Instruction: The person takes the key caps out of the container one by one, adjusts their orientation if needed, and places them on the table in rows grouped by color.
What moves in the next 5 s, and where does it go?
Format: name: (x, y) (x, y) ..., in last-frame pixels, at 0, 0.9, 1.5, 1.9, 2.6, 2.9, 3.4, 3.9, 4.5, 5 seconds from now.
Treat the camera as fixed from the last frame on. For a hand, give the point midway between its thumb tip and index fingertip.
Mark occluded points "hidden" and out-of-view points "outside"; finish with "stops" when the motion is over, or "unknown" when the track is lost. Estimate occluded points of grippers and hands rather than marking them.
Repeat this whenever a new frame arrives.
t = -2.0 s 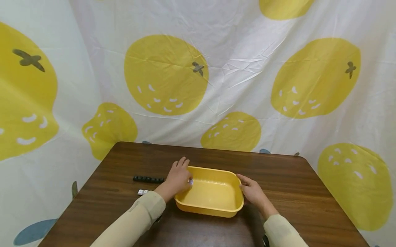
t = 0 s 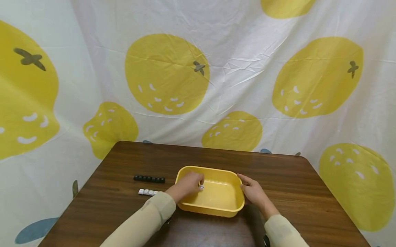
white key cap: (202, 187) (201, 189) (204, 182) (203, 179) (189, 173) (168, 173) (137, 185) (137, 190) stops
left hand: (204, 184) (203, 186) (207, 180) (207, 177) (193, 171) (173, 170) (145, 183) (143, 187) (161, 169) (192, 173)

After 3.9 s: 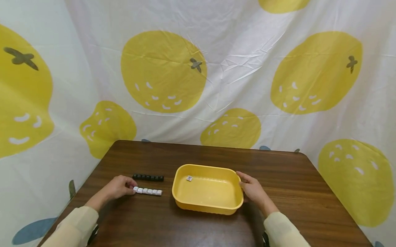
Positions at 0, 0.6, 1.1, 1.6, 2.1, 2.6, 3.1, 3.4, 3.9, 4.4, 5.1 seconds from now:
white key cap: (189, 178) (189, 178) (189, 178) (189, 180) (190, 180) (199, 171) (201, 172) (201, 174) (204, 184) (203, 184) (204, 179)
left hand: (142, 186) (160, 168) (191, 171) (192, 176) (193, 177) (201, 169) (202, 171) (203, 173) (202, 175) (206, 178) (207, 177)

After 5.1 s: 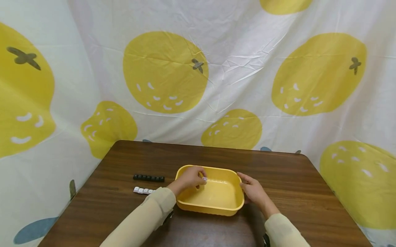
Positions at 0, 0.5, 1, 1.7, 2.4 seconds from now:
white key cap: (205, 180) (203, 178) (191, 170) (151, 172) (131, 188)
left hand: (208, 178) (208, 174) (195, 168) (158, 169) (138, 185)

